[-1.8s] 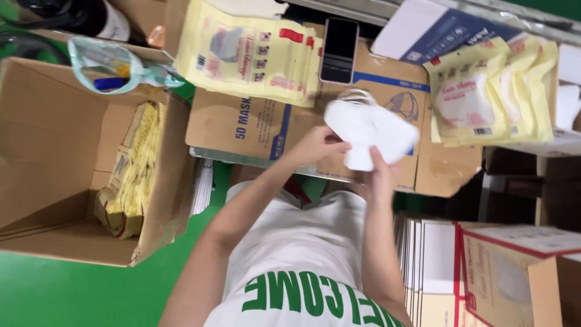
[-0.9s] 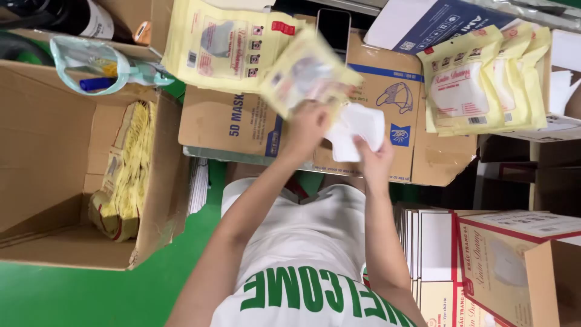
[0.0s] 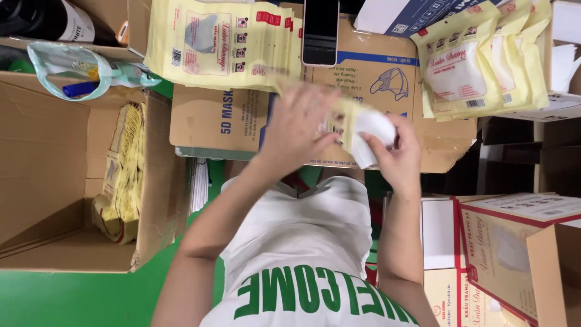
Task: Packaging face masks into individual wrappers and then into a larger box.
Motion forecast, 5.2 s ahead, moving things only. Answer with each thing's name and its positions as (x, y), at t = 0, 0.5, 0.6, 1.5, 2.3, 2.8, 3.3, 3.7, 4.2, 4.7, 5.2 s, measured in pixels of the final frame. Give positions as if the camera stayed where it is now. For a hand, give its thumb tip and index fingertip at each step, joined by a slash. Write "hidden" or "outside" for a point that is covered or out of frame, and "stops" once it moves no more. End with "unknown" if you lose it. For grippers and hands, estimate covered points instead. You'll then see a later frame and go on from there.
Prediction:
stack of white face masks: (370, 134) (350, 150) (297, 177) hidden hidden hidden hidden hidden hidden hidden hidden
yellow mask wrapper: (327, 114) (295, 160) (305, 165) (314, 157) (454, 44) (447, 43) (445, 52) stops
left hand: (343, 139)/(341, 112) (331, 148)/(320, 137) (334, 147)/(323, 140) (335, 143)/(333, 135) (328, 129)/(327, 105) (326, 127)/(326, 105) (325, 129)/(325, 107) (325, 131)/(324, 109) (327, 131)/(327, 109) (328, 135)/(328, 114) (331, 128)/(331, 106)
right hand: (366, 133)/(389, 115) (362, 156)/(363, 137) (345, 166)/(344, 158) (344, 151)/(348, 150) (454, 63)/(499, 18) (464, 54)/(471, 22) (401, 90)/(408, 65) (365, 106)/(370, 88) (354, 117)/(355, 109) (357, 122)/(357, 115) (361, 114)/(362, 109)

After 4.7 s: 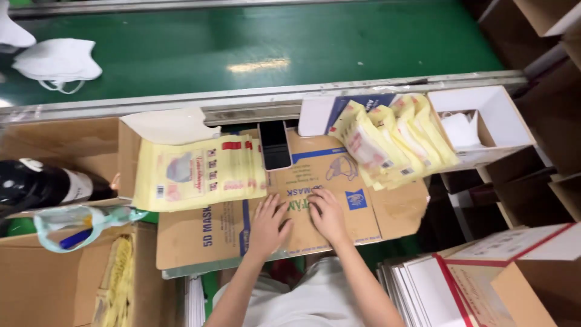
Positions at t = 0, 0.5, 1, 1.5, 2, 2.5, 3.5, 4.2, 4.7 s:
stack of white face masks: (59, 62) (59, 62) (59, 62) (59, 62) (59, 62) (59, 62) (153, 45) (260, 62) (301, 198)
left hand: (291, 222)/(286, 204) (291, 215)/(287, 197) (290, 217)/(285, 199) (287, 220)/(282, 203) (286, 220)/(280, 202) (188, 130)/(173, 113) (156, 33)/(154, 32) (261, 107)/(261, 83) (305, 238)/(292, 183)
right hand: (312, 205)/(311, 199) (313, 198)/(312, 194) (312, 198)/(312, 195) (309, 201)/(309, 198) (308, 201)/(307, 197) (309, 199)/(308, 195) (302, 197)/(301, 193) (304, 190)/(313, 170) (312, 223)/(319, 203)

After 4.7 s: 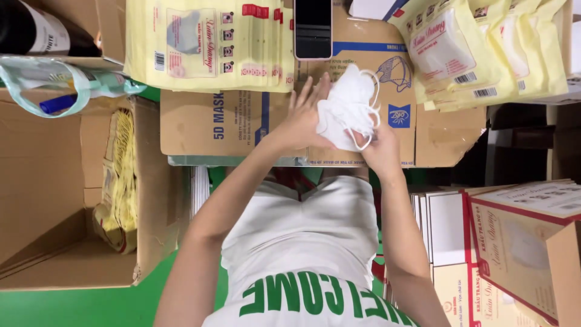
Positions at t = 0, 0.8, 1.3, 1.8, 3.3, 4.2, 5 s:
stack of white face masks: (348, 109) (359, 108) (384, 109) (373, 111) (368, 115) (381, 133) (391, 162)
yellow mask wrapper: (195, 41) (195, 41) (195, 41) (194, 41) (305, 81) (333, 84) (329, 173)
left hand: (335, 149)/(331, 81) (341, 123)/(335, 105) (266, 59)/(256, 43) (248, 44)/(241, 40) (339, 134)/(333, 115) (336, 117)/(335, 105) (352, 171)/(349, 158)
right hand: (347, 135)/(361, 112) (361, 126)/(367, 109) (382, 123)/(383, 111) (388, 126)/(372, 119) (367, 142)/(377, 122) (375, 145)/(388, 128) (386, 176)/(382, 157)

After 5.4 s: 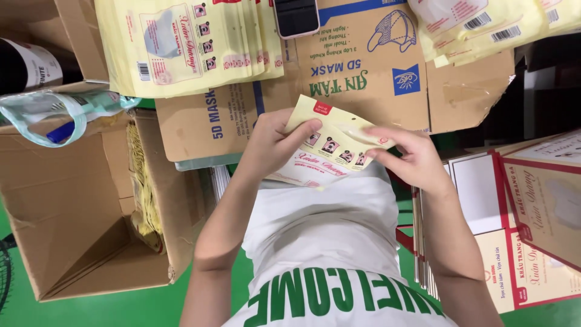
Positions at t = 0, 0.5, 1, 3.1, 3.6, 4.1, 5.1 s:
yellow mask wrapper: (329, 145) (337, 155) (388, 43) hidden hidden hidden hidden
pile of filled yellow mask packs: (501, 23) (501, 23) outside outside hidden hidden hidden
left hand: (319, 126)/(321, 119) (343, 139)/(340, 130) (387, 30)/outside (517, 227)/(552, 192) (359, 109)/(360, 75) (354, 99)/(353, 86) outside
right hand: (370, 154)/(368, 132) (359, 150)/(363, 145) (511, 56)/outside unknown

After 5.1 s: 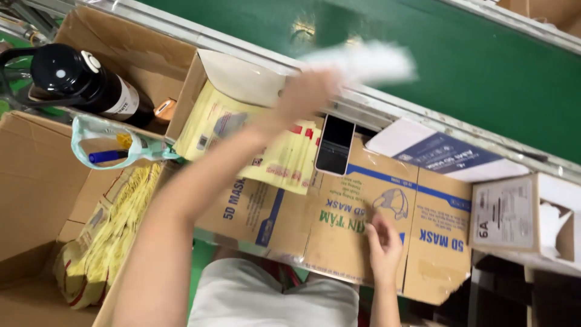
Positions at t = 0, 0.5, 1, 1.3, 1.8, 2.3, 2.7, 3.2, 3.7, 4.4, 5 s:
stack of white face masks: (361, 64) (334, 308) (314, 321) (311, 271) (329, 266) (330, 263) (334, 270) (361, 275) (372, 294) (335, 291) (273, 293)
yellow mask wrapper: (234, 129) (234, 129) (234, 129) (234, 129) (234, 129) (239, 146) (249, 148) (325, 194) (363, 217) (313, 275) (326, 264)
left hand: (331, 90)/(337, 83) (329, 267)/(329, 202) (330, 265)/(335, 216) (331, 245)/(326, 218) (276, 163)/(267, 155) (268, 158)/(267, 156) (280, 173)/(278, 173) (333, 235)/(333, 223) (353, 264)/(352, 256) (343, 273)/(334, 259) (333, 243)/(326, 245)
right hand: (370, 229)/(376, 221) (348, 263)/(370, 239) (320, 270)/(350, 235) (340, 259)/(368, 236) (358, 258)/(368, 247) (351, 252)/(364, 239) (354, 252)/(367, 237) (383, 271)/(388, 254) (384, 270)/(407, 267) (362, 291)/(366, 272) (358, 277)/(366, 264)

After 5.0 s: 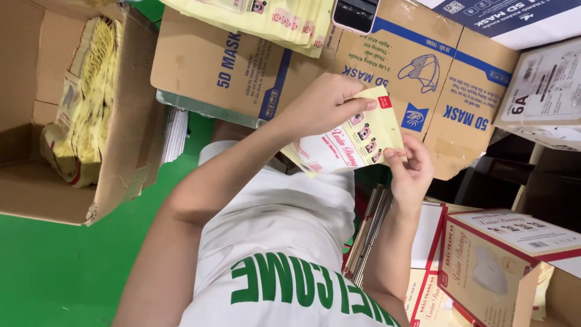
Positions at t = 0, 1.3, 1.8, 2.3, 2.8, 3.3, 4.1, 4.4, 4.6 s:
yellow mask wrapper: (347, 138) (552, 79) (545, 87) stops
left hand: (374, 106)/(361, 111) (357, 130)/(366, 104) (345, 118)/(349, 100) (342, 123)/(348, 106) (350, 124)/(358, 107) (357, 127)/(365, 109) (351, 127)/(358, 110) stops
right hand: (388, 150)/(399, 135) (566, 101)/outside (371, 119)/(371, 116) (366, 123)/(367, 119) (375, 127)/(375, 124) (383, 131)/(385, 127) (377, 129)/(378, 125) stops

